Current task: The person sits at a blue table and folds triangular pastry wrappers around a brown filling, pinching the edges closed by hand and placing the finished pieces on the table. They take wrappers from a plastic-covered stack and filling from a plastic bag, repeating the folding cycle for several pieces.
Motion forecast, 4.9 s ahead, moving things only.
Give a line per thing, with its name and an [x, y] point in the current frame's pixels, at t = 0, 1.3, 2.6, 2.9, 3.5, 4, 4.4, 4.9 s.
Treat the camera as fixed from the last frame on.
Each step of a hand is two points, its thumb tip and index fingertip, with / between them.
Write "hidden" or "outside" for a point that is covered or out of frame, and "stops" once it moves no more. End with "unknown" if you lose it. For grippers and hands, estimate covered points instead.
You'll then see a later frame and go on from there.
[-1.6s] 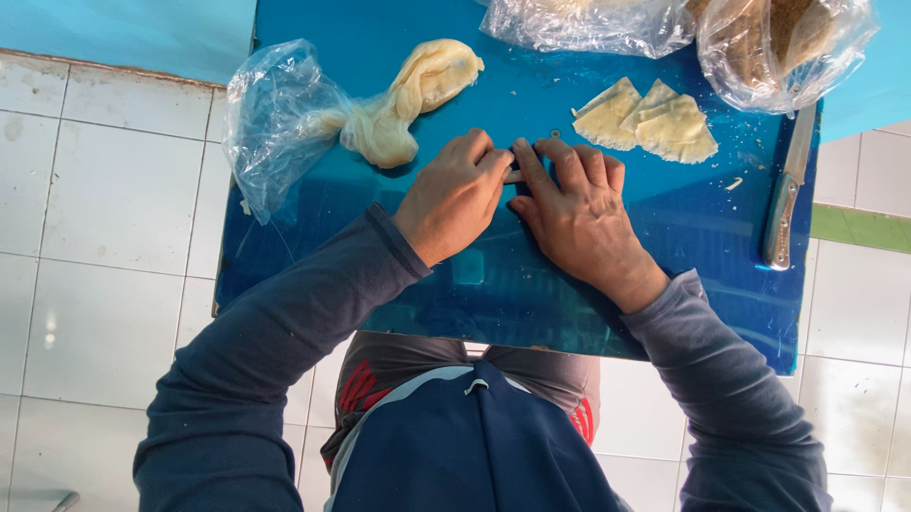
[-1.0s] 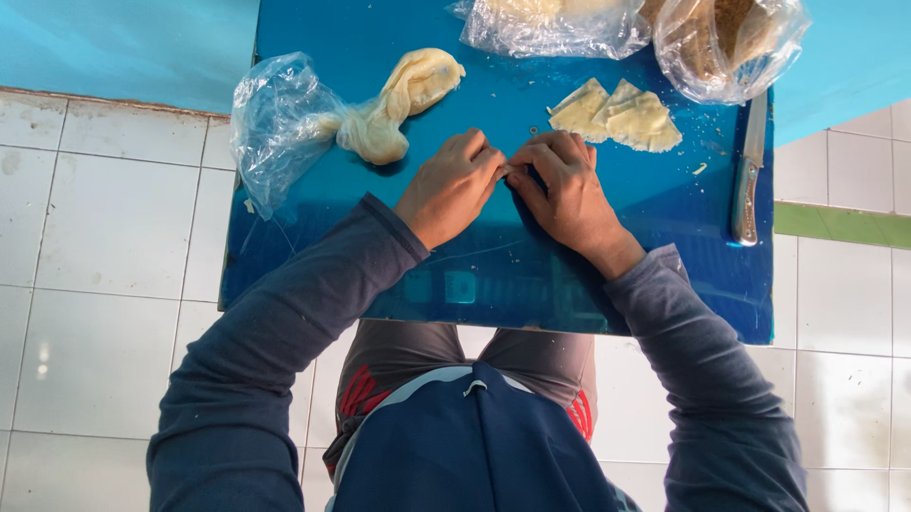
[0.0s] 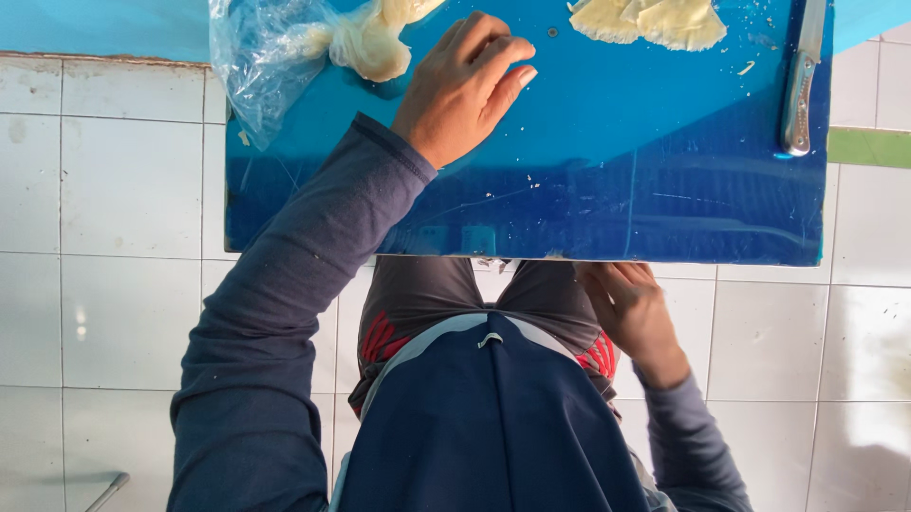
triangular pastry wrapper: [688, 23] [693, 8] [571, 80] [572, 80] [577, 79] [545, 92] stops
left hand: [528, 72]/[522, 53] [531, 62]/[529, 49] [534, 77]/[531, 68] [555, 78]/[542, 52] [565, 71]/[556, 61] [534, 70]/[525, 64] [539, 76]/[528, 75] [531, 79]/[521, 75]
right hand: [584, 280]/[583, 268] outside outside outside outside outside outside outside

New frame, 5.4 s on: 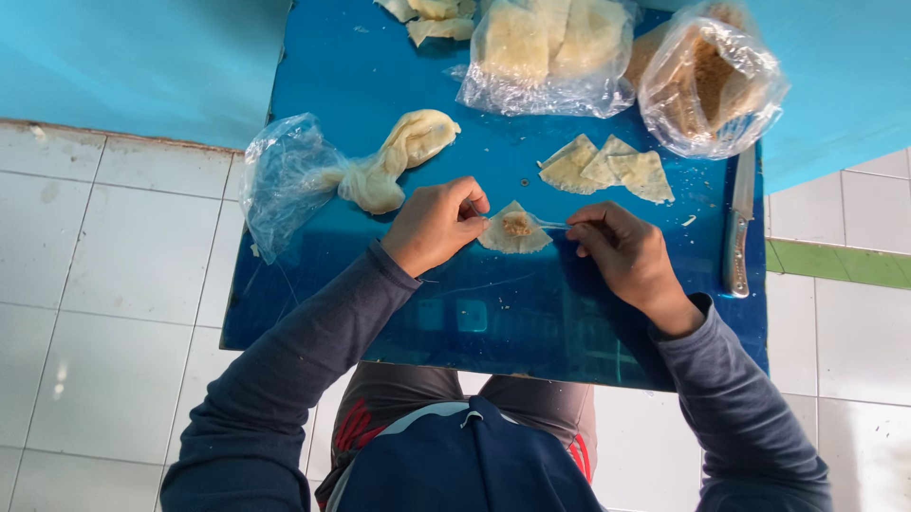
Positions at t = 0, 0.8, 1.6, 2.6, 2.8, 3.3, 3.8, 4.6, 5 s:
triangular pastry wrapper: [514, 230] [511, 230] [511, 238] [515, 262] [519, 264] [515, 262] [511, 247] [512, 228] [511, 242]
left hand: [486, 222]/[478, 211] [482, 221]/[477, 210] [491, 219]/[480, 209] [502, 258]/[493, 252] [503, 263]/[499, 258] [507, 267]/[508, 253] [504, 259]/[507, 251] [501, 247]/[506, 232] [503, 258]/[507, 247]
right hand: [579, 231]/[573, 222] [570, 249]/[554, 234] [728, 157]/[748, 130] [550, 262]/[556, 255] [550, 258]/[551, 252] [533, 257]/[537, 243] [521, 259]/[524, 252] [520, 249]/[520, 237] [519, 253]/[522, 243]

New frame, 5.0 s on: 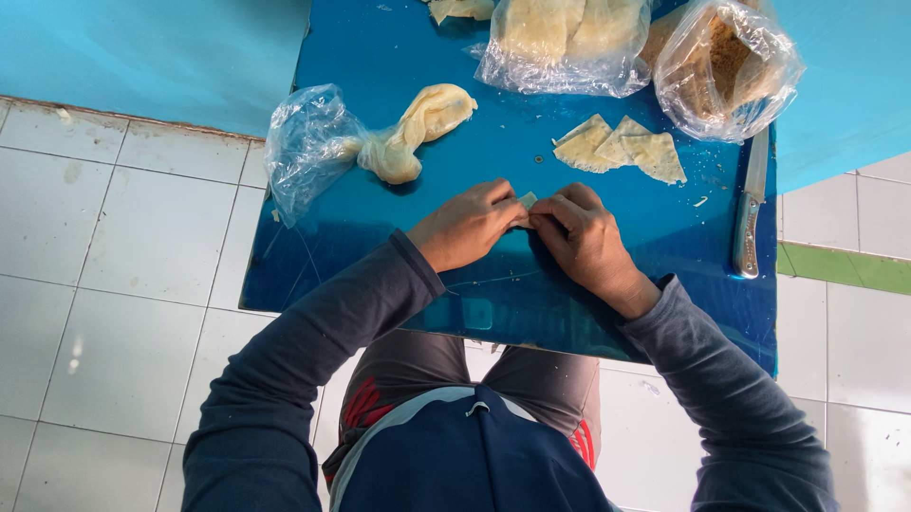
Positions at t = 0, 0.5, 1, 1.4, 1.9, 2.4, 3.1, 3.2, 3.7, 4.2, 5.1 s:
triangular pastry wrapper: [525, 210] [526, 207] [526, 207] [521, 205] [522, 202] [520, 200] [522, 190] [524, 192] [525, 340] hidden hidden
left hand: [516, 226]/[521, 216] [521, 211]/[513, 196] [517, 217]/[507, 209] [517, 205]/[508, 199] [517, 211]/[510, 203] [514, 198]/[508, 194] [516, 194]/[514, 183] [523, 197]/[518, 187] [525, 192]/[521, 175] [522, 205]/[511, 199] [524, 209]/[513, 202]
right hand: [532, 221]/[536, 211] [528, 235]/[527, 221] [528, 232]/[534, 207] [527, 212]/[530, 208] [523, 209]/[528, 203] [533, 213]/[527, 198] [527, 204]/[525, 171] [529, 205]/[531, 184] [542, 362]/[541, 344] [503, 364]/[507, 346] [645, 164]/[652, 163]

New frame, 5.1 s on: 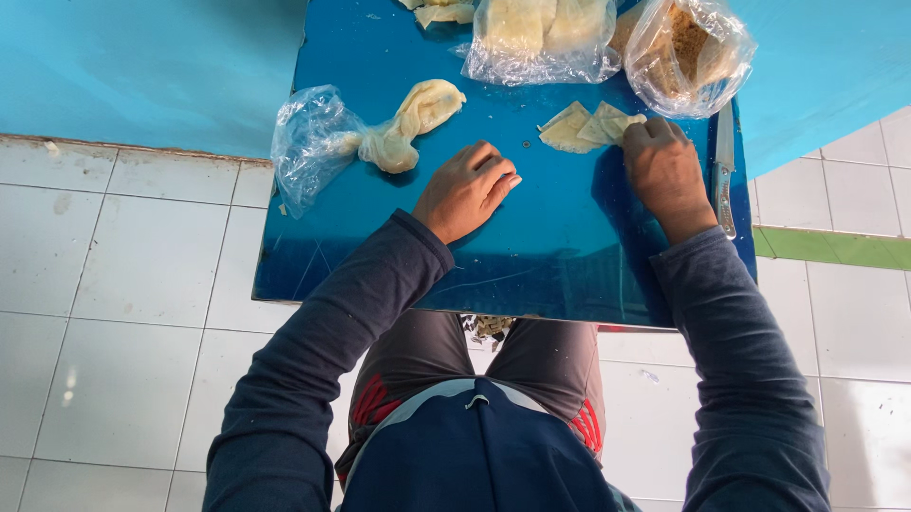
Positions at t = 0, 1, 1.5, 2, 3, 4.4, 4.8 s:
triangular pastry wrapper: [633, 128] [525, 190] [536, 198] [533, 199] hidden [526, 199] [527, 200]
small clear plastic spoon: hidden hidden hidden [699, 82] [686, 93] [551, 191] [550, 193]
right hand: [623, 136]/[630, 135] [539, 197]/[543, 194] [698, 98]/[714, 83] [718, 78]/[712, 75] [710, 72]/[702, 67] [581, 198]/[579, 191] [583, 201]/[577, 193]

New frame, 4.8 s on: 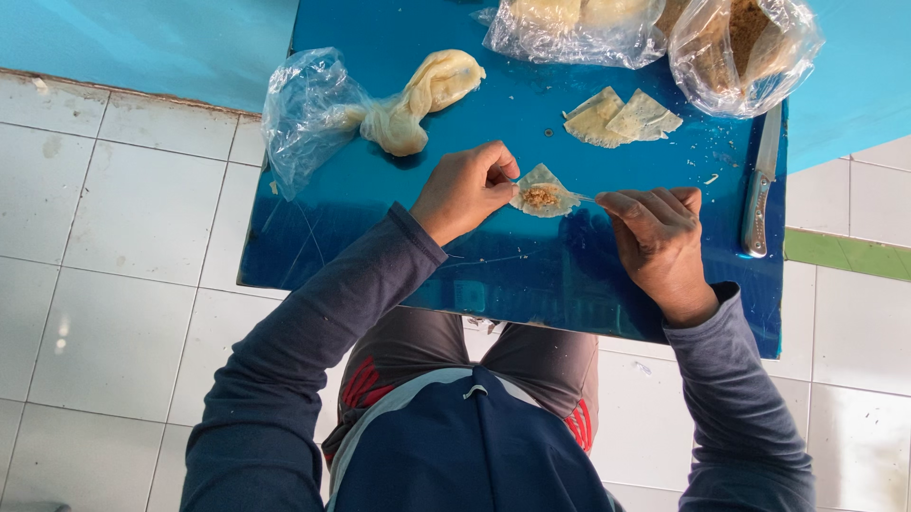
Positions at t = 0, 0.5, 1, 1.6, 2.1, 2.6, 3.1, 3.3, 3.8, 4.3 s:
triangular pastry wrapper: [542, 195] [543, 195] [543, 193] [547, 192] [544, 190] [544, 187] [542, 182] stops
small clear plastic spoon: [572, 196] [634, 155] hidden hidden hidden hidden hidden hidden hidden hidden
left hand: [517, 188]/[508, 177] [514, 187]/[508, 176] [524, 183]/[516, 172] [531, 190]/[533, 178] [540, 196]/[536, 178] [537, 201]/[536, 188] [531, 220]/[535, 196] [535, 196]/[534, 188] [539, 176]/[529, 166] [538, 189]/[530, 178]
right hand: [608, 208]/[603, 201] [686, 177]/[678, 171] [739, 110]/[758, 78] [574, 201]/[576, 188] [567, 194]/[557, 180] [549, 205]/[548, 190] [553, 205]/[550, 187] [555, 192]/[556, 182] [548, 188]/[547, 178] [542, 190]/[546, 181]

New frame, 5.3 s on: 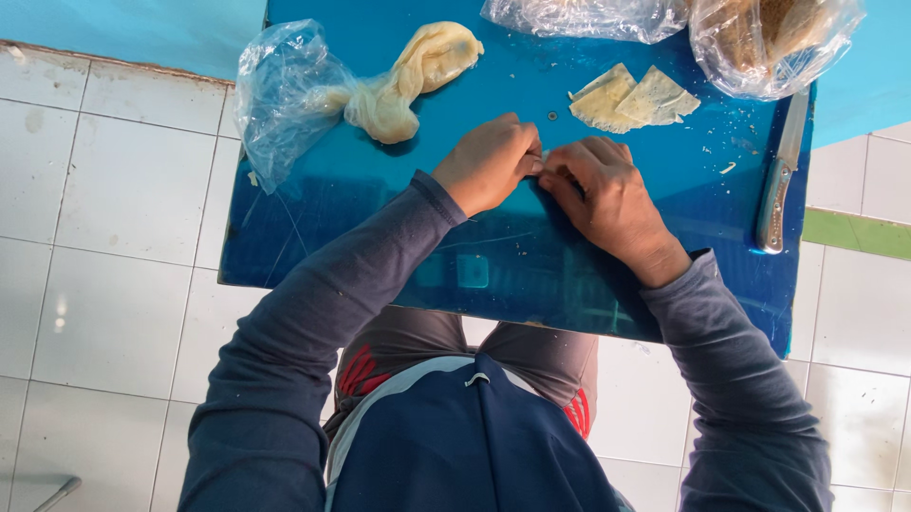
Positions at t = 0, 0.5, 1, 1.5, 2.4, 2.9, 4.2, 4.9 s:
triangular pastry wrapper: [542, 162] [542, 164] [535, 145] [542, 149] [496, 330] hidden hidden hidden
triangular pastry wrapper: [659, 97] [659, 97] [659, 97] [659, 97] [659, 97] [659, 97] [543, 156] [542, 159]
left hand: [539, 165]/[529, 159] [537, 162]/[527, 155] [532, 139]/[522, 135] [539, 149]/[526, 142] [569, 138]/[548, 127] [547, 126]/[535, 118] [546, 117]/[541, 129] [526, 141]/[522, 128]
right hand: [546, 180]/[553, 162] [542, 182]/[548, 162] [531, 178]/[542, 130] [544, 160]/[549, 137] [497, 341]/[502, 321] [651, 240]/[653, 219] [575, 176]/[574, 164] [817, 62]/[813, 61]

